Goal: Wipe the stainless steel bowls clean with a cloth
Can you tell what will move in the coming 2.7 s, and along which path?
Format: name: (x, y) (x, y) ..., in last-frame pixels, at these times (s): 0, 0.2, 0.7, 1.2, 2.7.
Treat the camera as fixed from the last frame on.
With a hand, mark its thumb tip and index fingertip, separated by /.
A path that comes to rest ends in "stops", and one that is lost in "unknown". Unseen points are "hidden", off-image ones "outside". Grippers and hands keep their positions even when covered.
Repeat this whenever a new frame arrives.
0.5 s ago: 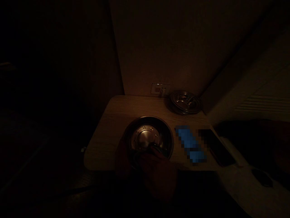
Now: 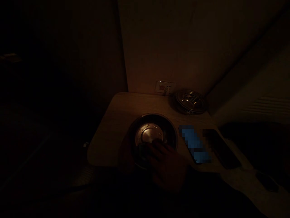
dark cloth: (150, 149) (152, 150) (156, 150) (156, 150) (149, 152)
left hand: (128, 142)/(125, 135) (128, 140)/(127, 136) (127, 137)/(129, 133) (130, 141)/(129, 133) (133, 139)/(131, 132)
right hand: (149, 171)/(143, 155) (150, 167)/(146, 155) (154, 166)/(151, 153) (153, 167)/(151, 154) (145, 166)/(142, 156)

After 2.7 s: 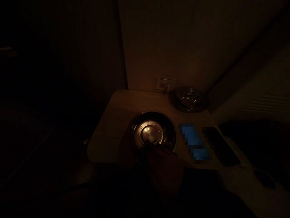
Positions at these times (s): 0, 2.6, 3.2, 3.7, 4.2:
dark cloth: (149, 149) (146, 145) (147, 147) (156, 149) (158, 148)
left hand: (133, 137)/(131, 129) (134, 140)/(132, 132) (133, 140)/(129, 133) (126, 135)/(132, 132) (131, 137)/(133, 130)
right hand: (144, 163)/(142, 153) (141, 161)/(137, 153) (139, 164)/(136, 152) (153, 167)/(150, 156) (159, 165)/(155, 153)

